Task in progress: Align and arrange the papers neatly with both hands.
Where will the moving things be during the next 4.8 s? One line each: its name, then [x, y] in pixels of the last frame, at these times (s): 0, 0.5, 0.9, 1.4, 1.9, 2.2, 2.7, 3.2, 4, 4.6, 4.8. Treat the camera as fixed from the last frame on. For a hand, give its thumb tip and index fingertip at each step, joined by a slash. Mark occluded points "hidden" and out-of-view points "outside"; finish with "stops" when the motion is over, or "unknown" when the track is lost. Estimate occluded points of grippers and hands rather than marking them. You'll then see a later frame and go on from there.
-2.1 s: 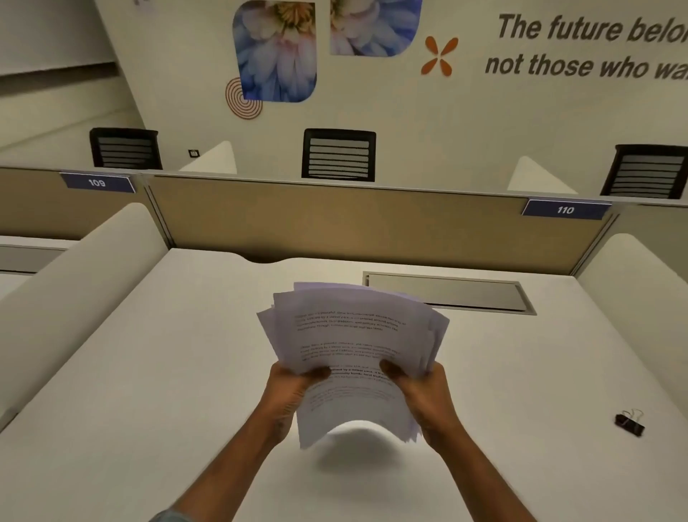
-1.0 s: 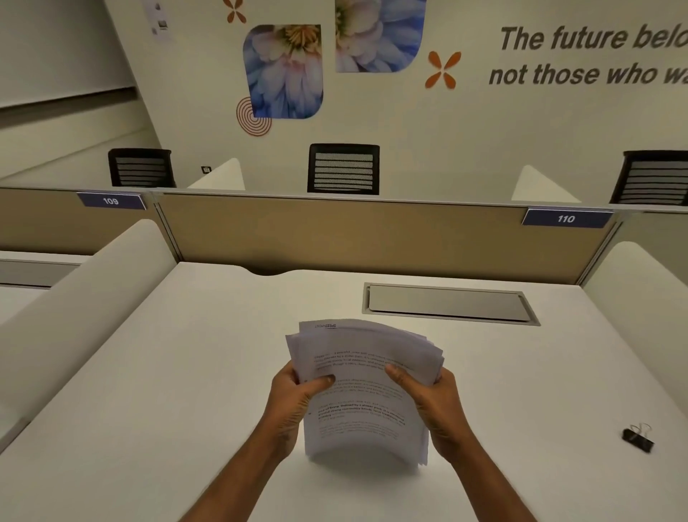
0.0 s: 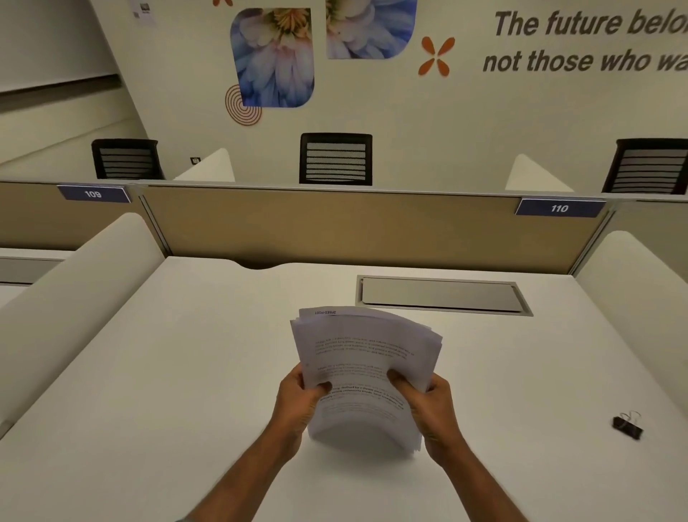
stack of printed papers: [364, 375] [390, 349] [375, 353] [370, 372] [365, 386] [363, 388] [362, 390] [363, 391] [364, 390] [364, 394] [365, 396]
left hand: [332, 389]/[330, 364] [324, 399]/[321, 388] [321, 388]/[320, 370] [313, 378]/[312, 367] [316, 402]/[311, 376] [312, 398]/[307, 376] [305, 391]/[302, 372] [308, 394]/[307, 371] [307, 396]/[306, 373] [313, 413]/[312, 388] [312, 406]/[312, 390]
right hand: [391, 371]/[389, 367] [416, 355]/[416, 343] [428, 365]/[435, 346] [415, 395]/[422, 375] [404, 399]/[409, 377] [407, 401]/[412, 384] [412, 393]/[414, 380] [408, 394]/[411, 375] [409, 393]/[412, 378] [406, 404]/[411, 384] [412, 400]/[411, 390]

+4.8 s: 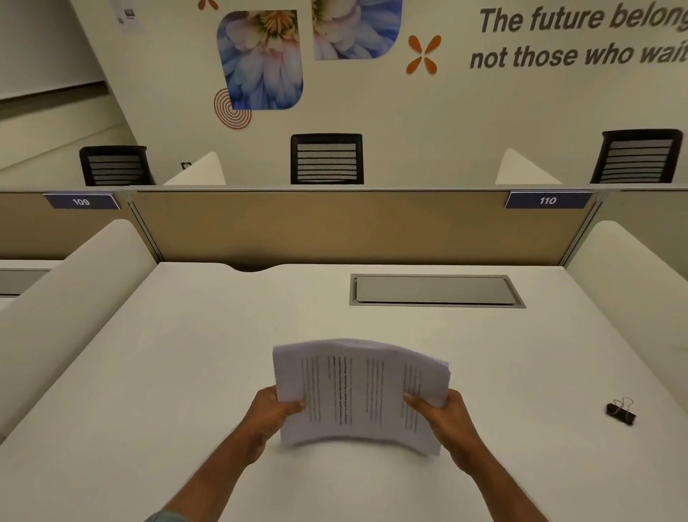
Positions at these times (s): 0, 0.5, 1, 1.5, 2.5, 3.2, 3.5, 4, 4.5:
stack of printed papers: [360, 393] [360, 401] [357, 395] [356, 394] [356, 394] [358, 392] [359, 391] [361, 392] [385, 400]
left hand: [308, 405]/[308, 390] [306, 408]/[310, 388] [304, 411]/[310, 387] [304, 409]/[302, 391] [280, 350]/[297, 374] [308, 379]/[300, 370] [304, 382]/[301, 367] [298, 392]/[300, 372] [304, 382]/[307, 362]
right hand: [407, 395]/[406, 385] [411, 383]/[405, 372] [407, 382]/[402, 370] [405, 380]/[405, 375] [432, 354]/[424, 365] [423, 367]/[428, 354] [417, 375]/[416, 364] [413, 386]/[412, 372] [438, 354]/[432, 349]

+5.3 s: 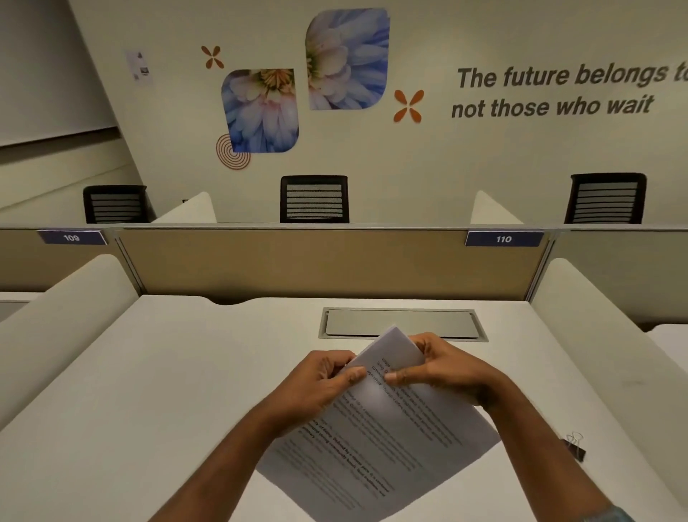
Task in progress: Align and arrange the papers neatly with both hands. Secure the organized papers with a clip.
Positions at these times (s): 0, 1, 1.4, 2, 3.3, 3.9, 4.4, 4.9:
stack of printed papers: [378, 430] [400, 406] [446, 403] [444, 394] [378, 421] [360, 441] [360, 444] [355, 441]
black binder clip: [575, 449] [575, 449] [575, 449] [567, 438] [416, 309] [394, 349] stops
left hand: [364, 364]/[372, 378] [390, 340]/[398, 355] [430, 341]/[435, 354] [423, 335]/[428, 349] [386, 347]/[387, 365] [382, 367]/[382, 387] stops
right hand: [386, 369]/[378, 364] [526, 362]/[525, 369] [581, 437]/[588, 438] [571, 429]/[572, 437] [416, 302]/[428, 290] [389, 342]/[402, 327] [387, 342]/[407, 326] [383, 343]/[406, 327]

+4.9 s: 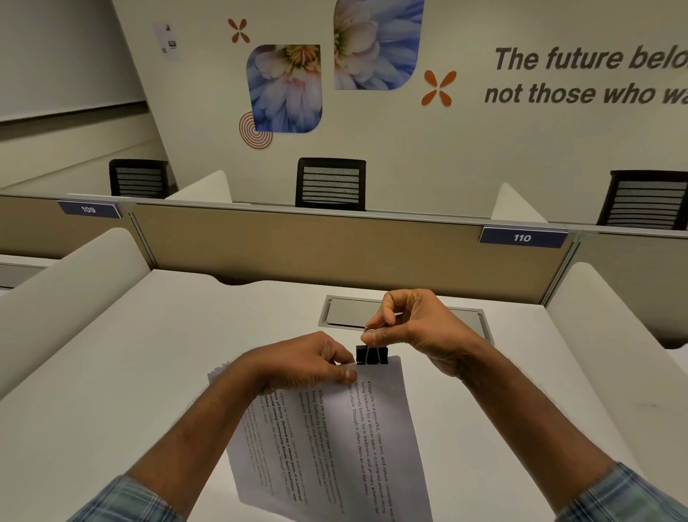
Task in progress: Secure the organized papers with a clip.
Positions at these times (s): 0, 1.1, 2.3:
stack of printed papers: [325, 443] [333, 440] [478, 426]
black binder clip: [372, 353] [372, 358] [420, 351]
left hand: [360, 369]/[360, 388] [358, 363]/[360, 381] [429, 414]/[430, 403]
right hand: [365, 344]/[389, 330] [363, 346]/[382, 336] [517, 442]/[521, 431]

